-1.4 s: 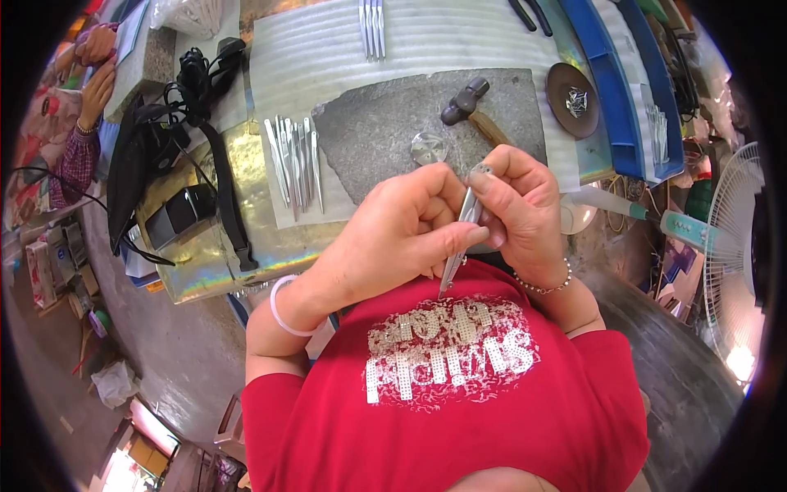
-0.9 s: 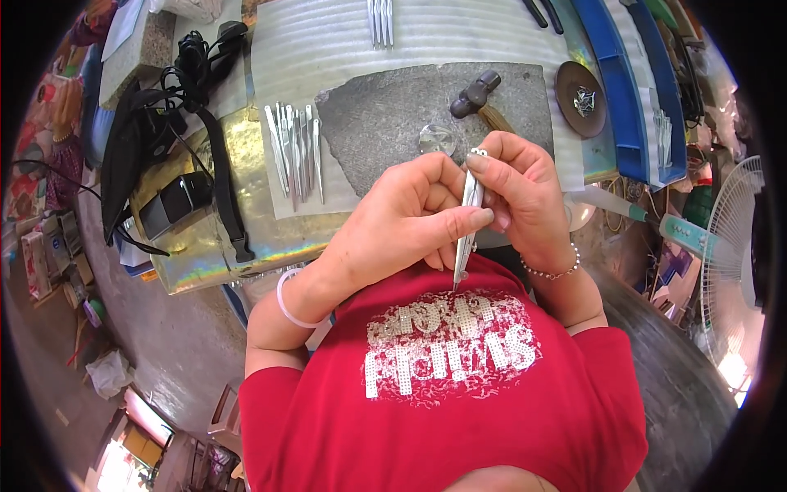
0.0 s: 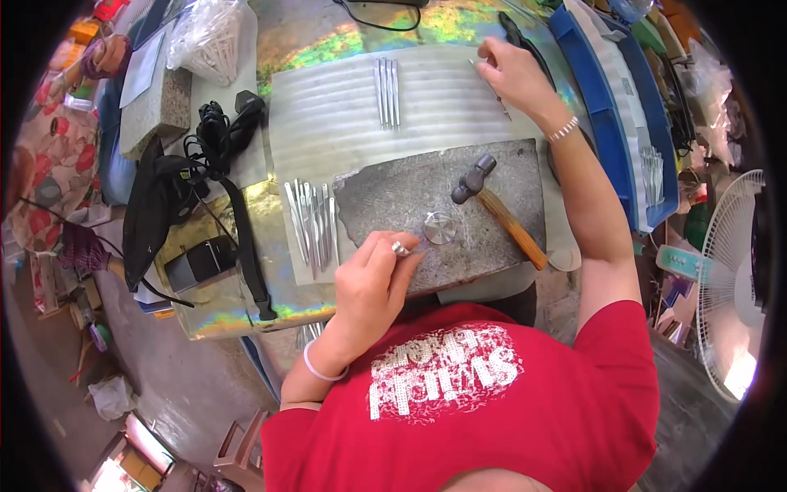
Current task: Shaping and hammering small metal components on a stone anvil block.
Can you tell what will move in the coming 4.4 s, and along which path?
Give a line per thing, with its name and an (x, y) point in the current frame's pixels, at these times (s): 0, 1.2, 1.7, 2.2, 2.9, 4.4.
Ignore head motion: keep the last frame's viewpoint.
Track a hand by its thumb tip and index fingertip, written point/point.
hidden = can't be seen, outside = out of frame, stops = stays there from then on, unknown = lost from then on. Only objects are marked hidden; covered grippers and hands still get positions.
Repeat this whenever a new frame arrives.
ball-peen hammer with wooden handle: (492, 203) (504, 209) (503, 220) (484, 280) (545, 289) (499, 193)
slim silver metal handle: (401, 250) (384, 225) (382, 222) (411, 234) (449, 251) (371, 227)
left hand: (415, 254)/(406, 246) (415, 231)/(417, 226) (417, 228)/(418, 224) (441, 272)/(449, 240) (436, 246)/(443, 237) (390, 239)/(407, 230)
right hand: (482, 65)/(487, 58) (514, 243)/(512, 213) (509, 254)/(509, 222) (466, 293)/(467, 259) (546, 319)/(552, 267) (513, 226)/(513, 189)

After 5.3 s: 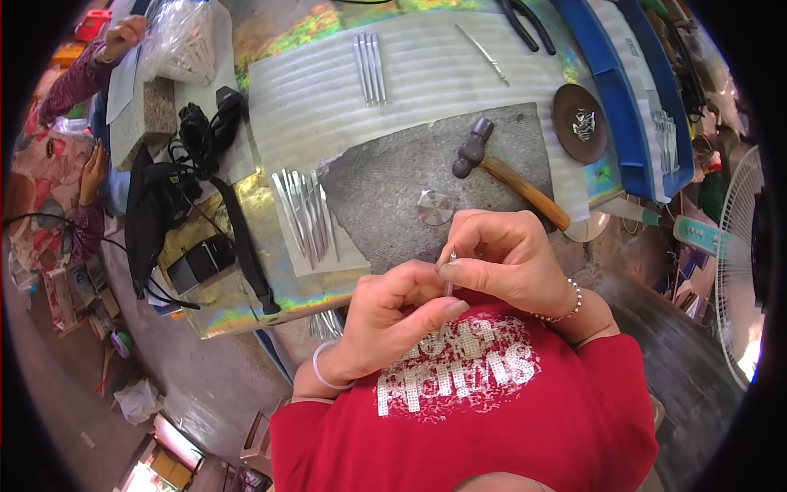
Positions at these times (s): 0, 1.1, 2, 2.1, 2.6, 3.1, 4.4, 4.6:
slim silver metal handle: (450, 273) (443, 282) (406, 249) (389, 244) (347, 76) (354, 77) stops
left hand: (450, 304)/(440, 286) (451, 301)/(451, 287) (365, 261)/(377, 239) (332, 242)/(349, 222) (350, 50)/(341, 53) (352, 79)/(344, 68) (374, 111)/(353, 103) (379, 117)/(353, 98)
right hand: (450, 274)/(451, 269) (437, 275)/(436, 273) (456, 246)/(446, 232) (446, 263)/(437, 233) (463, 244)/(466, 231) (464, 246)/(466, 232) (457, 238)/(458, 229) (459, 237)/(459, 228)

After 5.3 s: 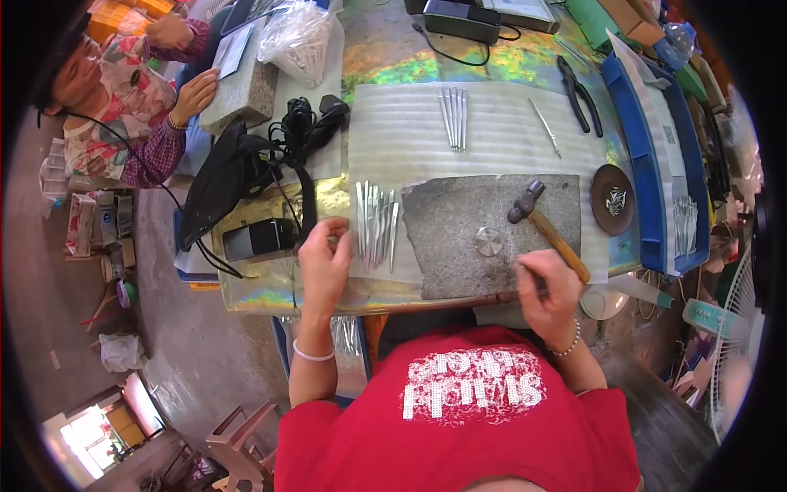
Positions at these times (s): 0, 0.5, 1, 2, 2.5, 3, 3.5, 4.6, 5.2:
ball-peen hammer with wooden handle: (544, 225) (542, 225) (620, 242) (613, 180) (632, 205) (552, 254) (550, 253) (531, 232) (532, 238)
slim silver metal handle: hidden hidden hidden (424, 260) (428, 243) (480, 246) (473, 243) (435, 239) (440, 242)
left hand: (346, 234)/(344, 225) (354, 231)/(351, 223) (344, 232)/(333, 201) (439, 263)/(445, 253) (450, 269)/(444, 245) (481, 257)/(496, 256) (480, 258)/(491, 254) (465, 244)/(472, 243) (469, 243)/(472, 243)
right hand: (522, 265)/(526, 258) (557, 256)/(557, 221) (602, 266)/(610, 245) (614, 195)/(620, 196) (611, 225)/(611, 219) (524, 288)/(523, 272) (522, 286)/(524, 272) (520, 259)/(522, 229) (524, 262)/(527, 236)

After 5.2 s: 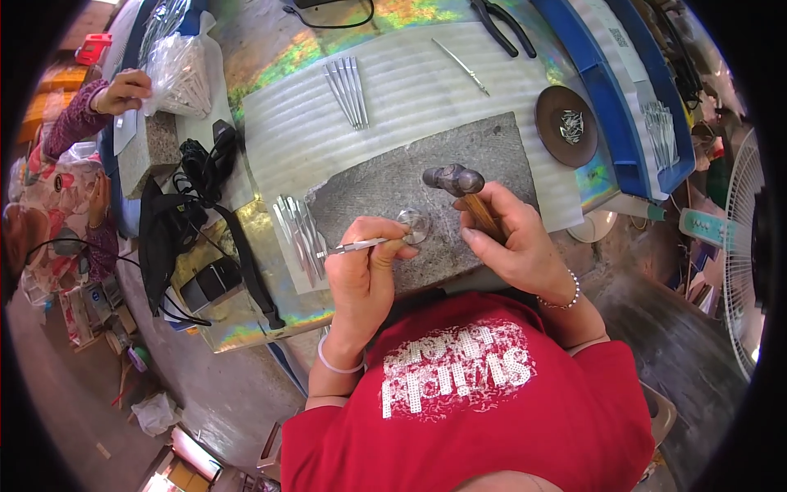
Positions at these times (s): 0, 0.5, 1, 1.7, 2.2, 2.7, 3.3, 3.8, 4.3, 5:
ball-peen hammer with wooden handle: (473, 203) (474, 202) (464, 225) (438, 284) (496, 313) (502, 328) (493, 299) (523, 255) (474, 176) (480, 183)
slim silver metal handle with tip: (461, 66) (461, 66) (461, 66) (461, 66) (461, 66) (461, 66) (461, 66) (461, 66) (461, 66) (462, 39)
slim silver metal handle: (360, 245) (358, 240) (373, 253) (405, 250) (427, 247) (429, 246) (425, 246) (353, 242) (319, 224) (360, 262)
left hand: (394, 235)/(398, 234) (395, 237)/(398, 234) (400, 240)/(405, 237) (417, 258)/(425, 239) (413, 240)/(420, 237) (415, 239)/(422, 236) (411, 241)/(419, 238) (405, 252)/(405, 238) (344, 234)/(360, 220) (370, 267)/(379, 242)

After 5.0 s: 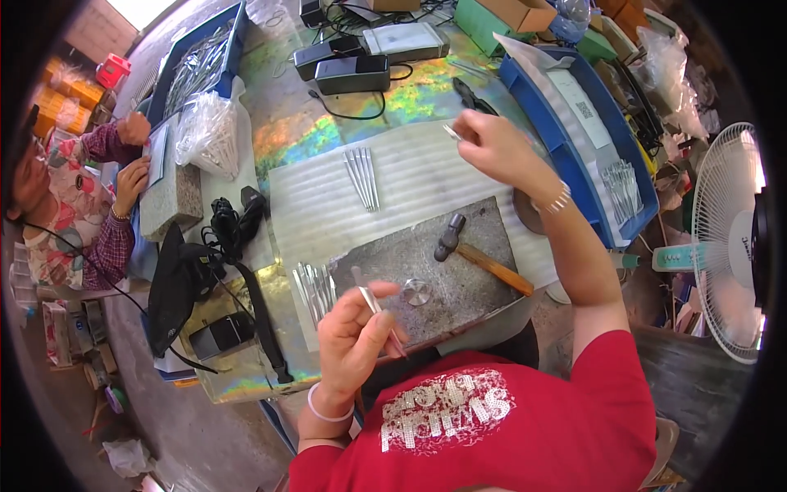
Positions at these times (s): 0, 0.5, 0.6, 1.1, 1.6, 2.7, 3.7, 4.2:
slim silver metal handle with tip: (454, 134) (454, 319) (450, 322) (448, 310) (452, 322) (449, 337) (456, 348) (448, 335)
slim silver metal handle: (378, 311) (431, 307) (427, 311) (437, 319) (446, 323) (440, 342) (449, 353) (439, 335)
left hand: (386, 315)/(392, 295) (427, 323)/(428, 306) (425, 328)/(427, 310) (433, 333)/(431, 320) (438, 343)/(433, 333) (461, 326)/(440, 329) (458, 332)/(447, 338) (446, 328)/(442, 328)
right hand: (464, 146)/(461, 131) (457, 313)/(445, 301) (455, 312)/(441, 301) (444, 320)/(442, 310) (441, 332)/(442, 316) (454, 285)/(460, 298) (457, 300)/(459, 312) (443, 286)/(447, 299)

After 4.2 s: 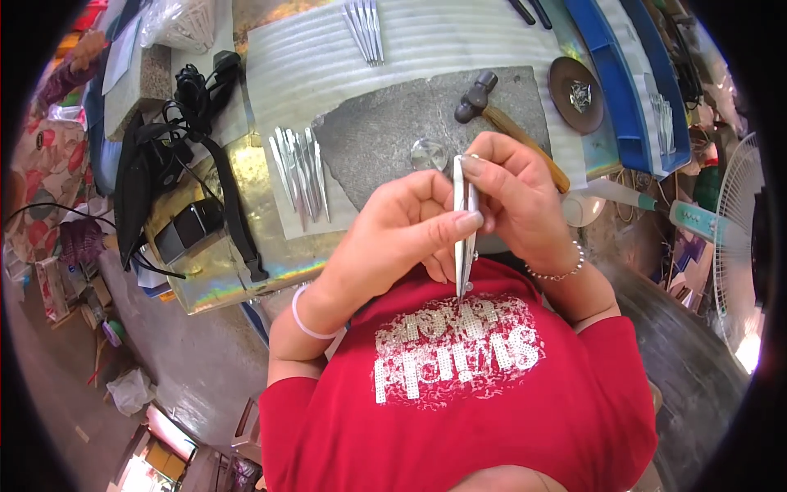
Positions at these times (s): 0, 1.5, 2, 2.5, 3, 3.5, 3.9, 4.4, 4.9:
ball-peen hammer with wooden handle: (502, 121) (511, 142) (507, 158) (507, 159) (506, 158) (503, 161) (496, 165) (533, 224) (694, 399)
slim silver metal handle with tip: (471, 228) (489, 21) stops
slim silver metal handle: (460, 226) (362, 159) (370, 163) (374, 162) (376, 168) (436, 205) (450, 195) (443, 181) (452, 185)
left hand: (472, 215)/(463, 218) (405, 172)/(399, 157) (403, 167)/(401, 157) (404, 165)/(404, 157) (402, 166)/(401, 161) (411, 197)/(428, 169) (428, 189)/(437, 173) (424, 177)/(438, 167) (423, 190)/(441, 169)
right hand: (471, 158)/(473, 177) (520, 172)/(519, 144) (502, 183)/(503, 166) (502, 183)/(503, 165) (502, 182)/(504, 164) (487, 209)/(485, 168) (494, 217)/(493, 143) (553, 254)/(544, 211) (607, 327)/(603, 285)

